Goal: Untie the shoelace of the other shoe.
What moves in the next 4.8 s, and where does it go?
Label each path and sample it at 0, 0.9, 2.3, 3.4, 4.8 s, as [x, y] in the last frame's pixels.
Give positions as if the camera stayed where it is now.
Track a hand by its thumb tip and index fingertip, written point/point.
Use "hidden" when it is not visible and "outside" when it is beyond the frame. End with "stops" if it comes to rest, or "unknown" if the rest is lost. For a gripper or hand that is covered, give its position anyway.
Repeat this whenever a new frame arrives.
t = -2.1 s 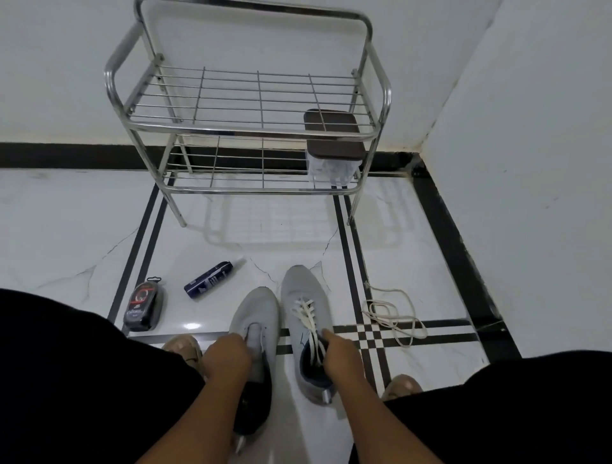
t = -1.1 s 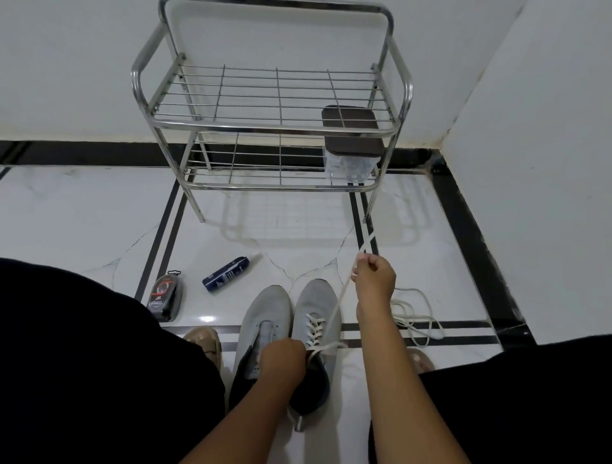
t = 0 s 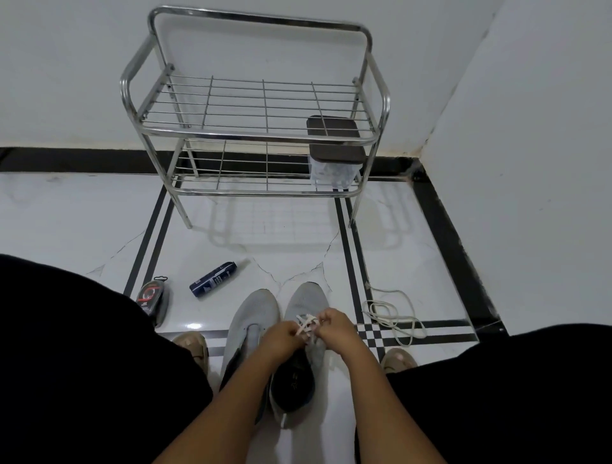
white shoelace: [307, 326] [300, 334] [288, 331] [296, 338] [293, 333]
left hand: [304, 340]/[306, 343] [273, 346]/[266, 347] [269, 304]/[268, 308] [274, 350]/[269, 352] [290, 351]/[295, 337]
right hand: [317, 331]/[314, 325] [321, 360]/[334, 350] [312, 359]/[316, 351] [319, 332]/[323, 341] [313, 363]/[310, 367]

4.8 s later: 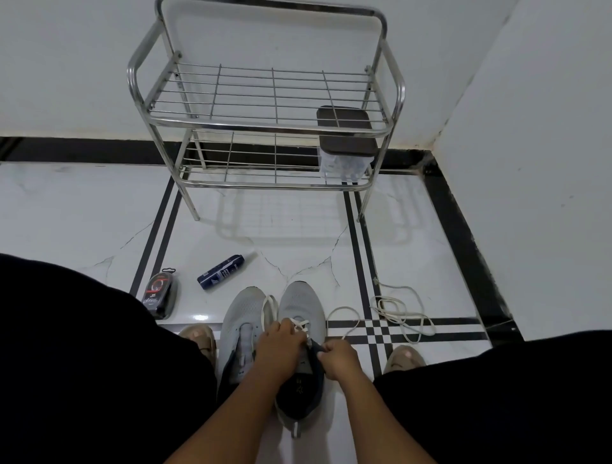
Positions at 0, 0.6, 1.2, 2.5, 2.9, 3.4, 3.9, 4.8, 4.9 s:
left hand: [297, 345]/[302, 332] [275, 310]/[282, 327] [294, 313]/[294, 321] [284, 340]/[284, 346] [289, 342]/[284, 349] [288, 343]/[282, 352] [285, 344]/[284, 351] [295, 344]/[285, 338] [291, 346]/[287, 339]
right hand: [320, 358]/[317, 362] [321, 355]/[316, 361] [320, 354]/[317, 358] [303, 346]/[298, 335] [317, 326]/[320, 333] [339, 323]/[328, 321] [312, 334]/[304, 339] [310, 360]/[318, 364] [320, 360]/[319, 365]

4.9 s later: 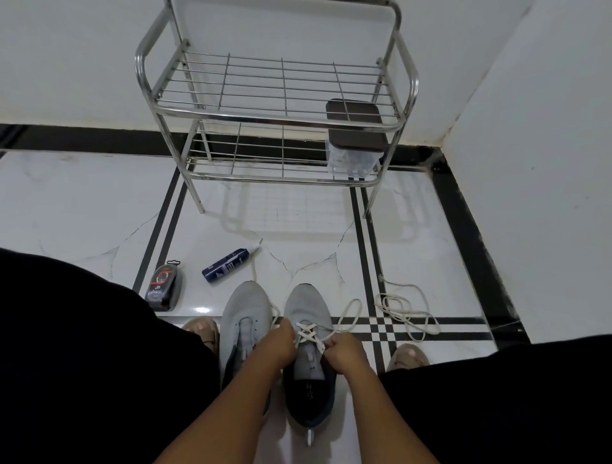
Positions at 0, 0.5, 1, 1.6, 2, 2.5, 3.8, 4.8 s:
gray sneaker: [309, 356] [302, 361] [301, 361] [304, 365] [304, 366] [304, 365] [304, 373] [303, 378]
white shoelace: [309, 334] [297, 336] [289, 331] [299, 336] [299, 337] [300, 337] [294, 340] [310, 345]
left hand: [295, 342]/[291, 335] [300, 322]/[293, 343] [262, 299]/[267, 300] [282, 324]/[287, 325] [279, 315]/[266, 302] [288, 342]/[282, 349] [289, 350]/[283, 352] [293, 363]/[298, 340]
right hand: [324, 357]/[323, 361] [325, 356]/[317, 354] [324, 357]/[317, 358] [325, 359]/[320, 361] [326, 361]/[321, 361] [327, 355]/[322, 354] [298, 357]/[298, 358] [321, 363]/[322, 361]

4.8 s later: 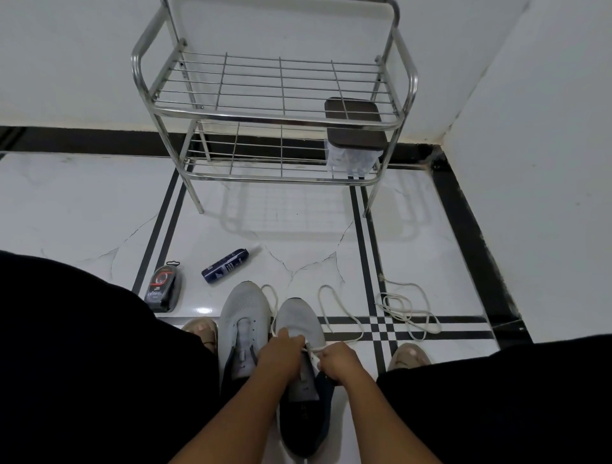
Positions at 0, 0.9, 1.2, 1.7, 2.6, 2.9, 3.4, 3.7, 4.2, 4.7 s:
white shoelace: [311, 344] [313, 345] [288, 330] [298, 333] [290, 328] [289, 325] [287, 330] [300, 339] [300, 338] [318, 343]
left hand: [294, 363]/[298, 340] [305, 335]/[301, 323] [257, 303]/[270, 299] [280, 313]/[287, 317] [300, 359]/[293, 353] [289, 346]/[286, 350] [288, 346]/[283, 348] [288, 347]/[282, 350] [290, 351]/[283, 356] [288, 350]/[278, 356]
right hand: [321, 363]/[322, 361] [322, 362]/[322, 361] [329, 361]/[328, 363] [328, 361]/[327, 364] [324, 373]/[325, 369] [304, 348]/[301, 341] [308, 338]/[308, 337] [358, 320]/[348, 315] [327, 329]/[323, 338] [343, 323]/[361, 317]

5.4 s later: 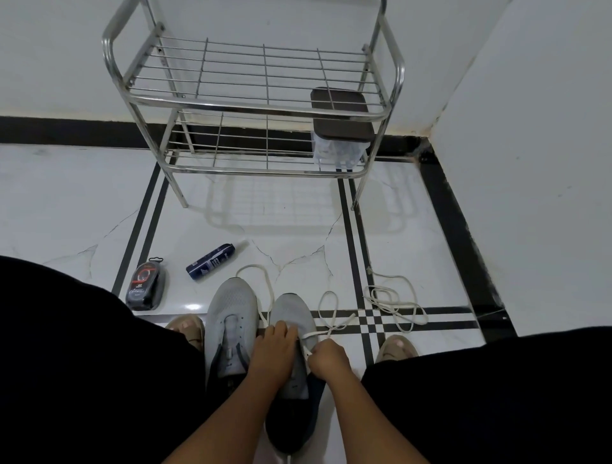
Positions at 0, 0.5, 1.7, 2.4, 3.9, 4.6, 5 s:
white shoelace: [306, 334] [302, 338] [275, 327] [283, 315] [279, 314] [331, 310] [309, 309]
left hand: [289, 358]/[289, 330] [289, 345]/[282, 348] [251, 287]/[256, 293] [291, 328]/[287, 322] [304, 358]/[290, 357] [276, 346]/[273, 350] [281, 343]/[276, 355]
right hand: [315, 358]/[315, 358] [313, 362]/[316, 360] [324, 353]/[322, 352] [316, 355]/[314, 355] [304, 344]/[294, 342] [396, 271]/[392, 265] [303, 338]/[301, 332]

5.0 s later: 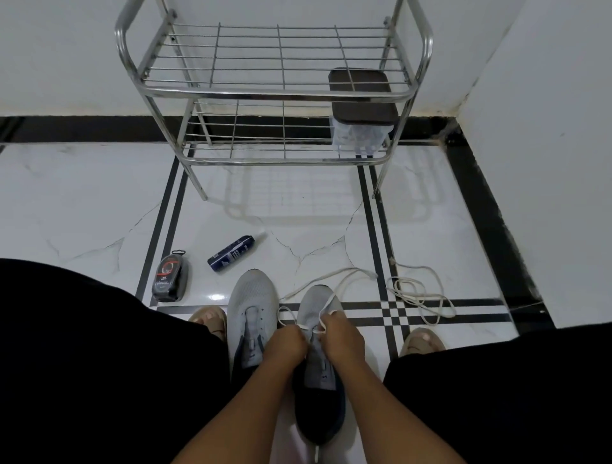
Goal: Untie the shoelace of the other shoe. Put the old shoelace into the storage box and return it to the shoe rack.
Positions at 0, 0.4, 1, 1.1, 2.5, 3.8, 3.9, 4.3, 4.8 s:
gray sneaker: [318, 365] [321, 365] [319, 369] [318, 370] [324, 365] [319, 364] [319, 353] [322, 294] [308, 268]
gray sneaker: [251, 339] [251, 339] [251, 339] [251, 339] [251, 339] [261, 333] [263, 322] [265, 294] [258, 256]
white shoelace: [330, 301] [351, 310] [324, 328] [323, 329] [334, 228] [419, 291] stops
left hand: [302, 335]/[298, 347] [308, 333]/[299, 343] [302, 339]/[297, 349] [300, 339]/[295, 350] [339, 179]/[353, 184] [259, 332]/[245, 307] [253, 318]/[247, 314] [245, 311]/[245, 310] [284, 269]/[281, 257]
right hand: [324, 330]/[322, 325] [398, 295]/[401, 296] [327, 333]/[328, 326] [326, 335]/[329, 327] [310, 251]/[311, 249] [330, 386]/[344, 372] [339, 358]/[345, 351] [350, 328]/[348, 326] [359, 197]/[350, 205]

